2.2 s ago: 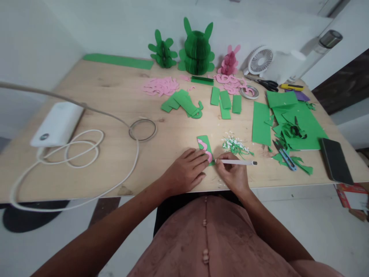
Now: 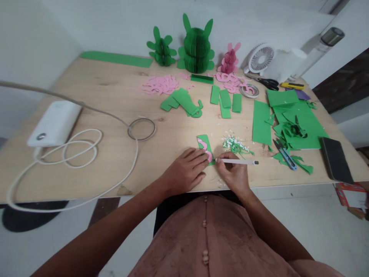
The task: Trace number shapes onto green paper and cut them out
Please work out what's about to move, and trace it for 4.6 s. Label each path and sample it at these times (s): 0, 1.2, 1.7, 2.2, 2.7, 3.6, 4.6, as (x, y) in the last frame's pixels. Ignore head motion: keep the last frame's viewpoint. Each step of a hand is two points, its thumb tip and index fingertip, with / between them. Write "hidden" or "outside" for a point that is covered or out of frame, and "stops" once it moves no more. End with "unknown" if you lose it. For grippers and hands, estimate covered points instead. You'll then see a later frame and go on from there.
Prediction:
white pen with black tip: (237, 162) (237, 161) (237, 161) (237, 162) (237, 162) (234, 169) (226, 175)
right hand: (219, 160)/(218, 162) (219, 160)/(218, 162) (219, 161)/(218, 163) (219, 161)/(218, 163) (219, 160)/(218, 162) (219, 160)/(213, 155) (216, 161)/(208, 156)

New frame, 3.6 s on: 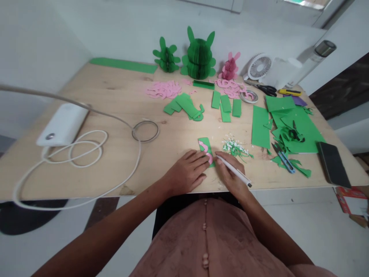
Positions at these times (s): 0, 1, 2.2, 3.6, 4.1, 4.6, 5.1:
white pen with black tip: (234, 170) (225, 176) (218, 146) stops
left hand: (206, 175)/(212, 165) (206, 176)/(212, 166) (206, 176)/(210, 165) (195, 163)/(202, 154) (192, 163)/(202, 155) (192, 163)/(202, 154) (191, 161)/(201, 151)
right hand: (219, 161)/(213, 156) (216, 163)/(208, 158) (204, 144)/(203, 145) stops

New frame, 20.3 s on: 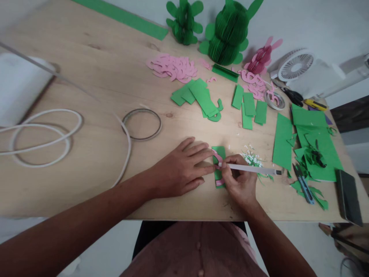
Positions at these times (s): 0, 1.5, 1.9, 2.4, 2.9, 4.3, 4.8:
white pen with black tip: (250, 168) (253, 168) (253, 168) (253, 168) (251, 169) (262, 175) (248, 209)
right hand: (224, 164)/(223, 167) (227, 163)/(226, 167) (228, 162)/(226, 166) (227, 163)/(226, 167) (225, 164)/(224, 168) (234, 163)/(230, 158) (231, 185)/(225, 176)

